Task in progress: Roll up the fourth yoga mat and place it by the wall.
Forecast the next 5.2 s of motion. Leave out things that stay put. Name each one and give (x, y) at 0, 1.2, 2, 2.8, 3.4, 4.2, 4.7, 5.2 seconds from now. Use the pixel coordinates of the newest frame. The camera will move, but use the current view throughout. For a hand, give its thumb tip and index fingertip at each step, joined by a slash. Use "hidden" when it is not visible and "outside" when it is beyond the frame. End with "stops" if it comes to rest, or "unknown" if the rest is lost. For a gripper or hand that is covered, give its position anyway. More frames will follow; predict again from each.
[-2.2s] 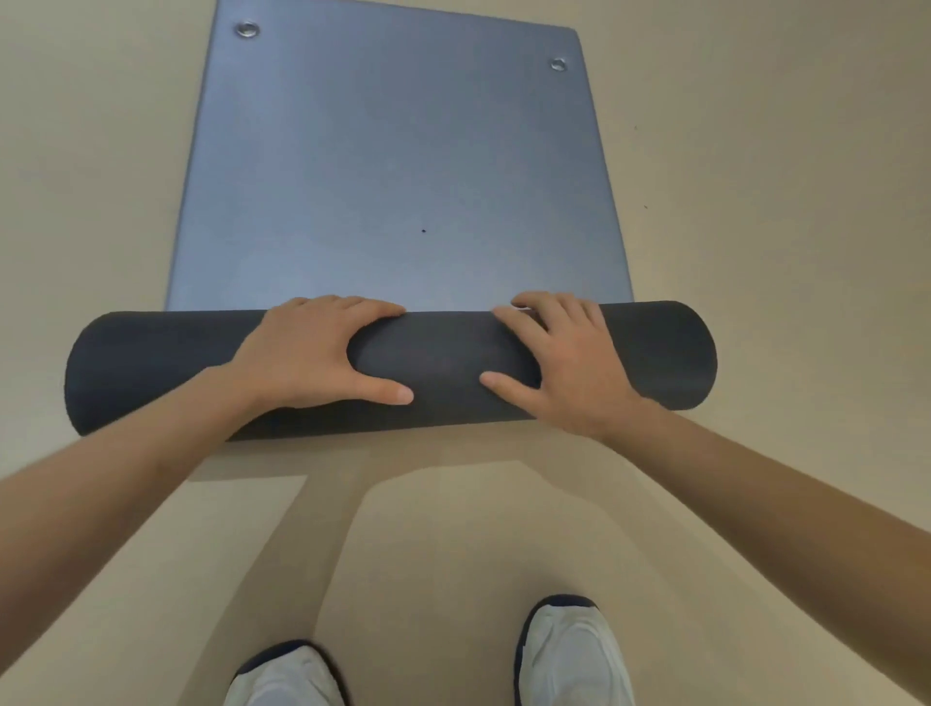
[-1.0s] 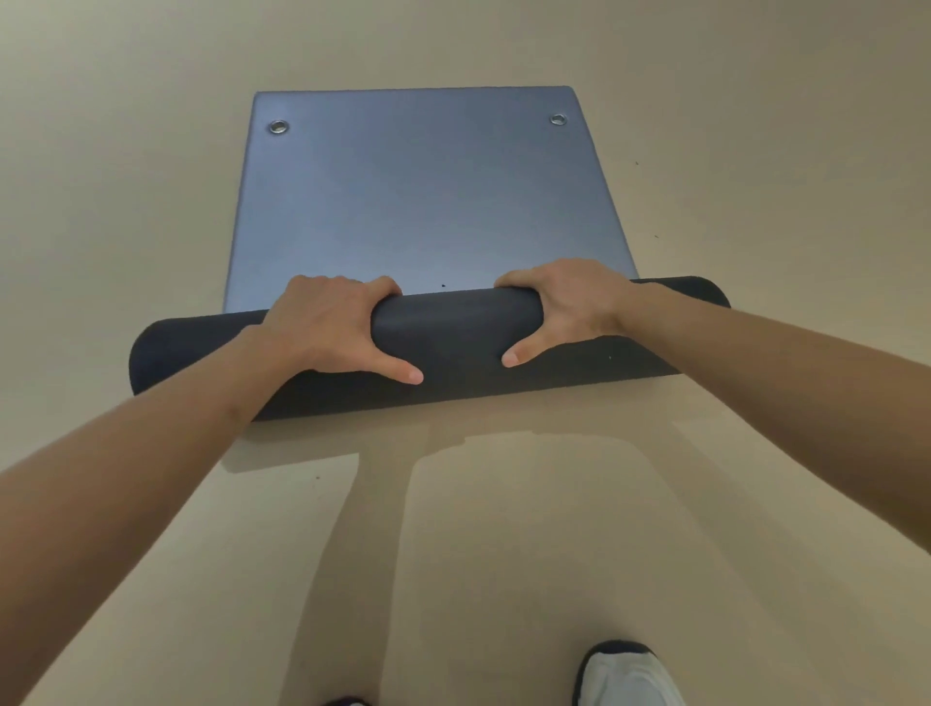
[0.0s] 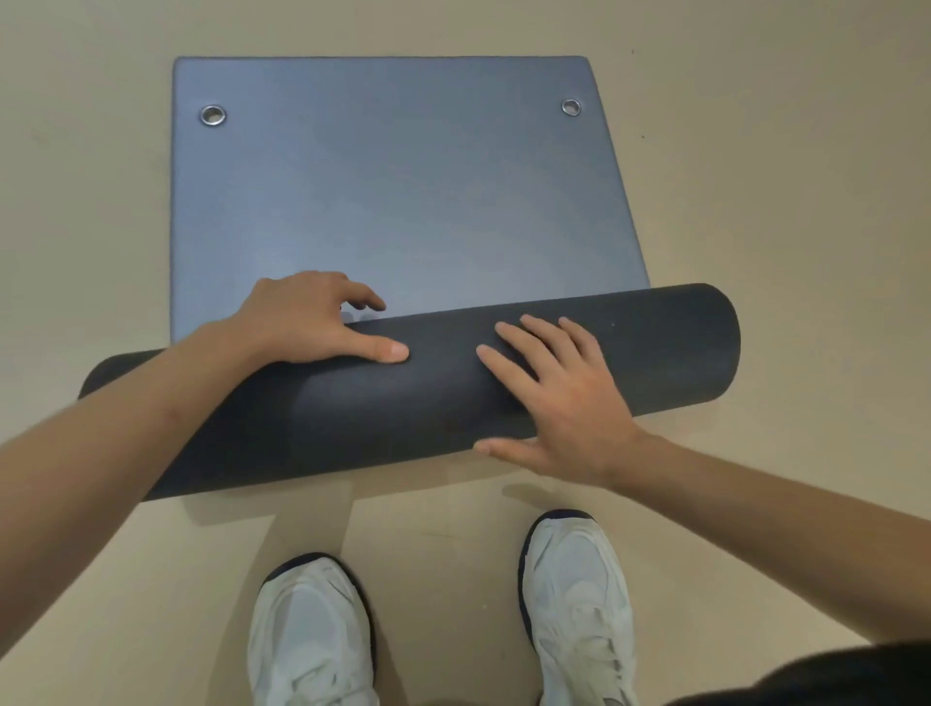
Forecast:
dark blue yoga mat with metal eyelets: (429, 364) (420, 241) (407, 170) (414, 258) (428, 279) (422, 220) (429, 206) (417, 277)
left hand: (409, 343)/(391, 309) (418, 287)/(393, 185) (410, 198)/(374, 115) (402, 310)/(394, 207) (416, 286)/(414, 236) (421, 285)/(402, 158) (429, 243)/(401, 153) (422, 309)/(393, 208)
right hand: (475, 440)/(489, 344) (481, 273)/(506, 208) (452, 153)/(462, 120) (458, 259)/(473, 226) (468, 348)/(488, 251) (468, 239)/(475, 165) (480, 253)/(471, 144) (490, 291)/(457, 217)

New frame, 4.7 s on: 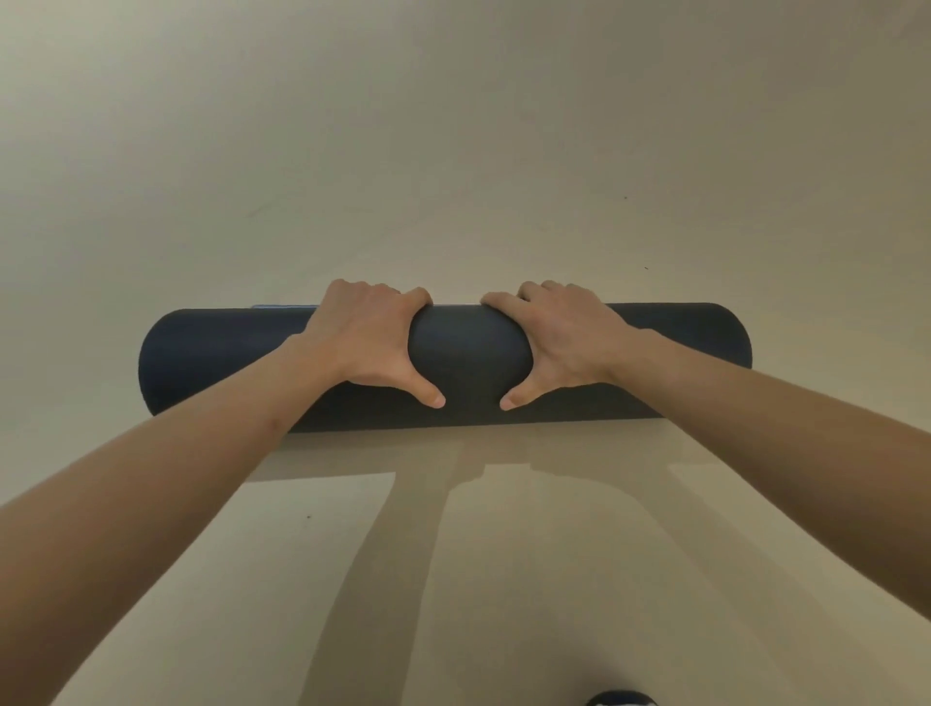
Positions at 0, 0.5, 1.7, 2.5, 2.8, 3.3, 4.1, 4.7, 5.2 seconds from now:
dark blue yoga mat with metal eyelets: (451, 364) (442, 436) (414, 343) (429, 352) (463, 343) (447, 310) (345, 66) hidden hidden
left hand: (452, 403)/(424, 316) (448, 475)/(418, 372) (380, 386)/(352, 308) (255, 405)/(143, 355) (274, 407)/(176, 361) (286, 441)/(183, 369) (100, 295)/outside unknown
right hand: (502, 406)/(488, 304) (514, 447)/(478, 370) (416, 361)/(422, 288) (409, 394)/(404, 292) (345, 436)/(310, 329) (324, 405)/(280, 306) (198, 255)/(218, 181) unknown

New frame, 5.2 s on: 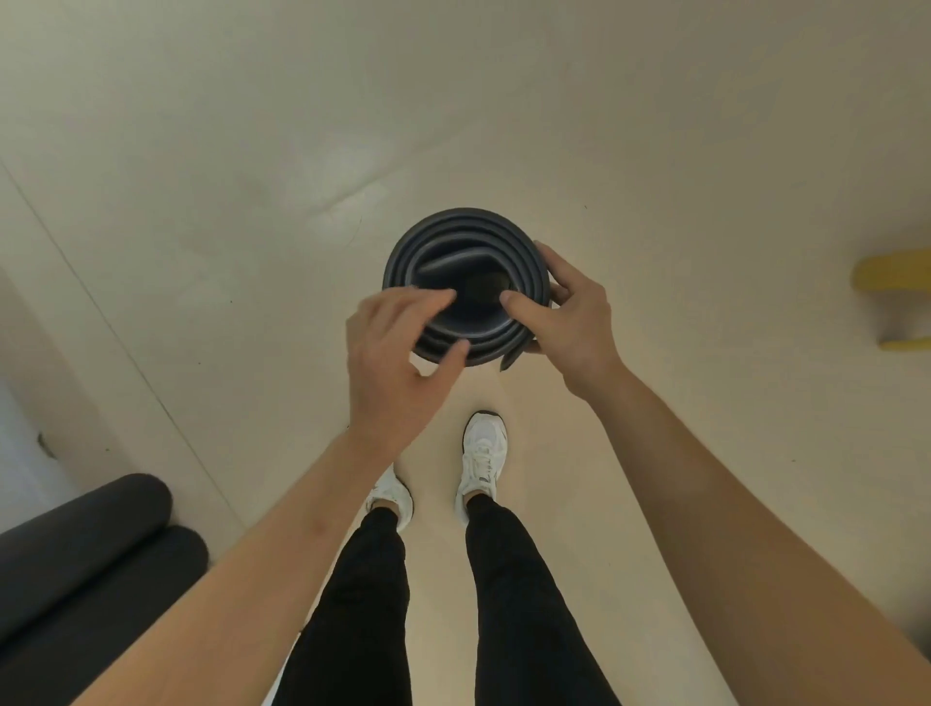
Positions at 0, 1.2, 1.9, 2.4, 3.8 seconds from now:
dark blue yoga mat with metal eyelets: (467, 287) outside outside outside outside
left hand: (458, 339)/(442, 296) outside outside outside outside
right hand: (507, 298)/(520, 245) outside outside outside outside

